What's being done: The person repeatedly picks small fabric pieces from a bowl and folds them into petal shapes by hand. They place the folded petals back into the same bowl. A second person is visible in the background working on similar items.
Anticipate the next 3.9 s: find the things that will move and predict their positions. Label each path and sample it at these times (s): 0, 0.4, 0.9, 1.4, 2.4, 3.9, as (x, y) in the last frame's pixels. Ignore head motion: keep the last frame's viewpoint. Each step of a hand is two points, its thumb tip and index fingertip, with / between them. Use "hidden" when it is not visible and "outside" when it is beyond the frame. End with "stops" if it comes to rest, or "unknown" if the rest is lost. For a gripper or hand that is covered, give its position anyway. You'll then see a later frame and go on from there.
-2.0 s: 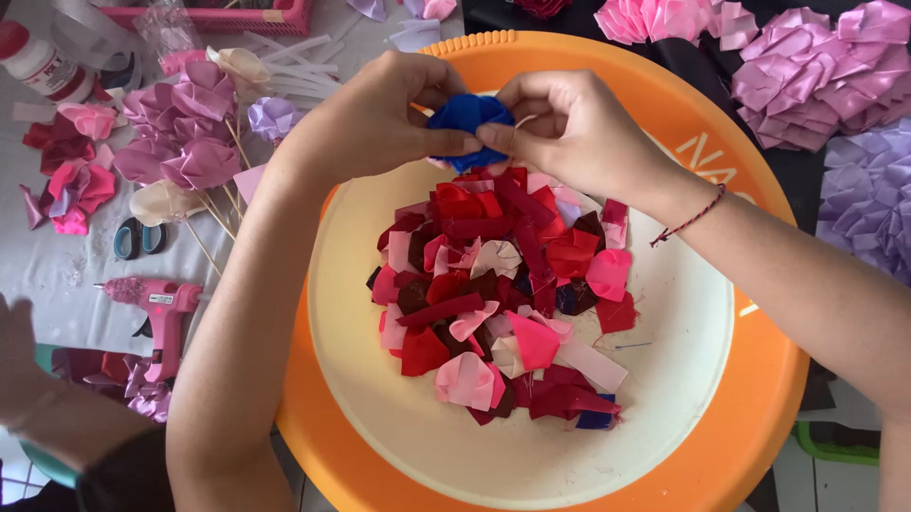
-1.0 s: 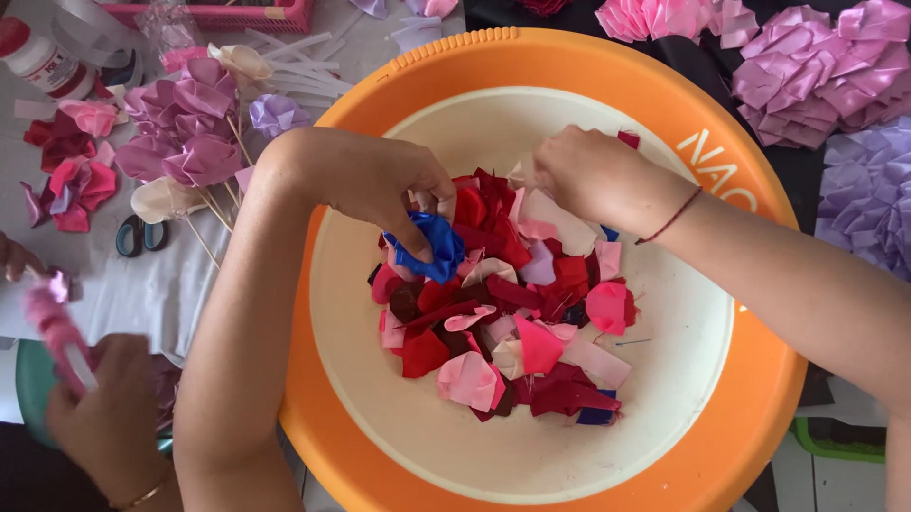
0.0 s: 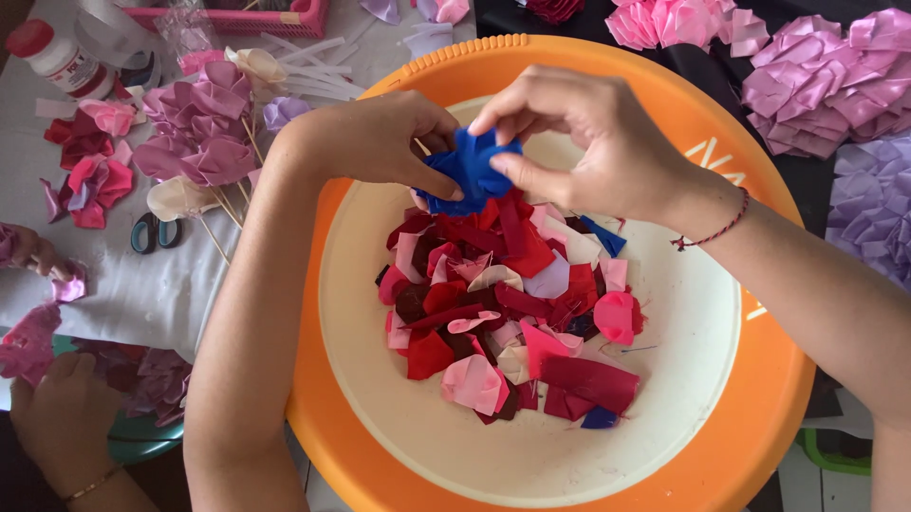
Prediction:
stack of blue fabric petals: (455, 179) (456, 185) (495, 155) (496, 158) (490, 164) (501, 145)
blue fabric petal: (485, 159) (488, 185) (492, 167) hidden hidden hidden
blue fabric petal: (604, 236) (604, 236) (604, 236) (604, 236) hidden (511, 134)
left hand: (454, 195)/(467, 182) (454, 189)/(460, 189) (491, 162)/(495, 154) (496, 168)/(491, 156) (492, 176)/(506, 158) (509, 156)/(512, 145)
right hand: (494, 158)/(477, 138) (500, 179)/(468, 151) (491, 147)/(487, 139) (495, 135)/(501, 124) (594, 212)/(583, 234) (509, 134)/(516, 103)

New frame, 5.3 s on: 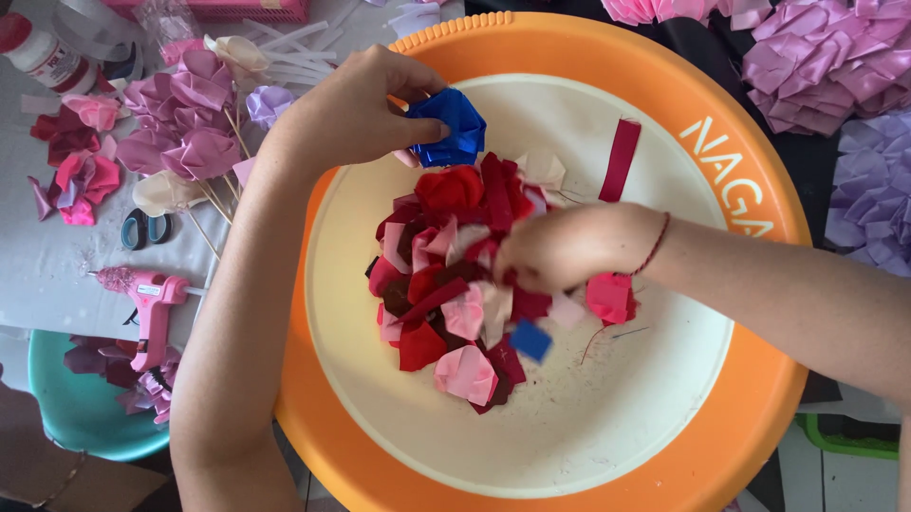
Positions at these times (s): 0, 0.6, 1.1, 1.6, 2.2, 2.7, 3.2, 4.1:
stack of blue fabric petals: (447, 128) (443, 124) (441, 123) (434, 125) stops
left hand: (437, 129)/(455, 121) (433, 127)/(447, 117) (435, 123)/(443, 113) (421, 124)/(429, 117) (422, 125)/(431, 113) (411, 124)/(416, 119) (412, 127)/(419, 125) (417, 126)/(415, 130)
right hand: (524, 273)/(506, 291) (512, 288)/(447, 258) (608, 294)/(580, 309) (578, 223)/(542, 194) (585, 257)/(506, 246) (550, 273)/(499, 257) (553, 297)/(494, 230) (493, 264)/(471, 220)

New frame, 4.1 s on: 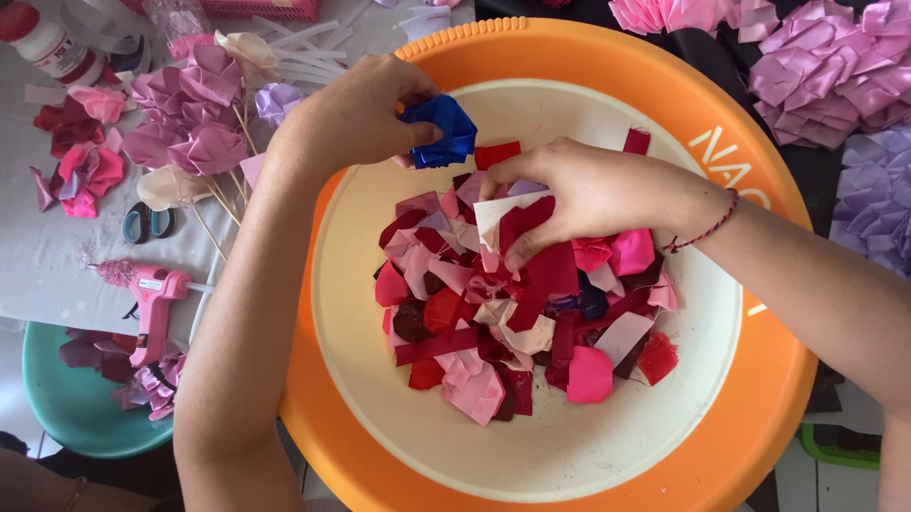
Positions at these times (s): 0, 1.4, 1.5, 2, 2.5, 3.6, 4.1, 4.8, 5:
white fabric piece: (498, 218) (592, 7) outside hidden hidden hidden hidden hidden hidden
right hand: (502, 267)/(481, 223) outside outside (519, 237)/(502, 226) (511, 269)/(465, 265) (549, 190)/(524, 154) (476, 243)/(469, 192) (490, 294)/(449, 298) (488, 264)/(458, 254)

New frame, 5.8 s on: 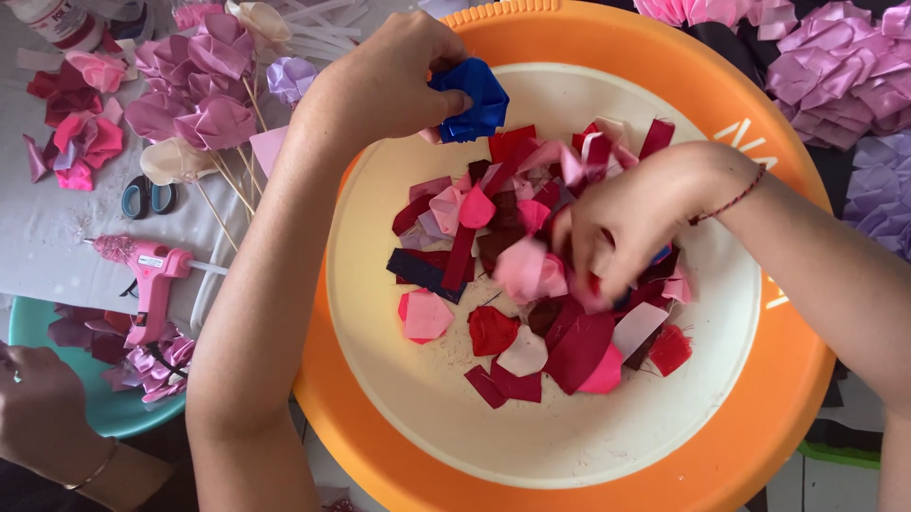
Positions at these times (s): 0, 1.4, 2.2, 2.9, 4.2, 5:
red fabric petal: hidden hidden hidden hidden (503, 142) (573, 143)
right hand: (603, 296)/(625, 288) (596, 295)/(533, 209) (538, 226)/(536, 233) (553, 234)/(522, 250) (547, 169)/(517, 145) (522, 207)/(517, 195)

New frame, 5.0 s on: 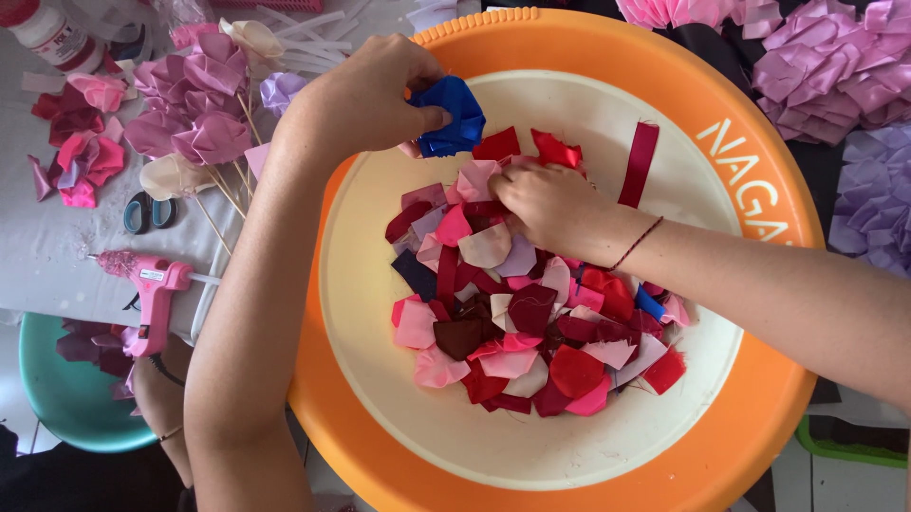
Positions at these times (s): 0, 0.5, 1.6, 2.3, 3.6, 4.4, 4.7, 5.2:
stack of blue fabric petals: (447, 117) (452, 104) (452, 108) (453, 107) (451, 105) (449, 124) (456, 140) (486, 153)
left hand: (435, 115)/(420, 126) (435, 103)/(428, 112) (436, 107)/(416, 111) (437, 107)/(420, 113) (430, 107)/(418, 110) (432, 124)/(419, 134) (445, 140)/(451, 139) (484, 149)/(498, 84)
right hand: (513, 213)/(507, 201) (462, 231)/(440, 234) (522, 203)/(508, 219) (464, 260)/(461, 261) (514, 195)/(497, 201) (626, 172)/(612, 190) (576, 210)/(606, 171) (497, 166)/(493, 168)

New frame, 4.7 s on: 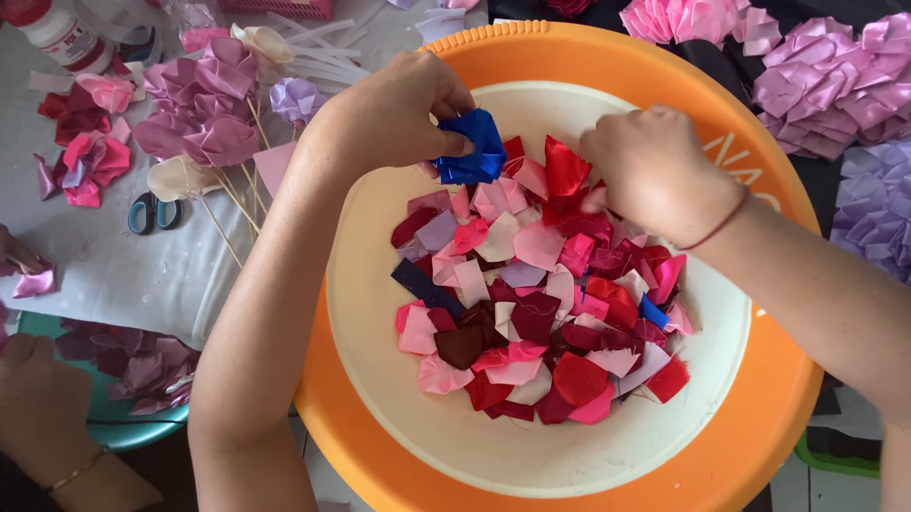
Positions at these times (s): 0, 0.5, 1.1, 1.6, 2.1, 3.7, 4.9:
stack of blue fabric petals: (470, 146) (501, 160) (516, 164) (541, 132) outside outside hidden
left hand: (459, 147)/(465, 146) (499, 157)/(514, 93) (513, 172)/(529, 133) (507, 180)/(535, 145) (503, 189)/(503, 174) (511, 197)/(498, 165) (475, 188)/(498, 176)
right hand: (583, 218)/(613, 180) (511, 173)/(507, 175) (519, 183)/(527, 172) (561, 136)/(569, 143) outside outside (523, 164)/(513, 171)

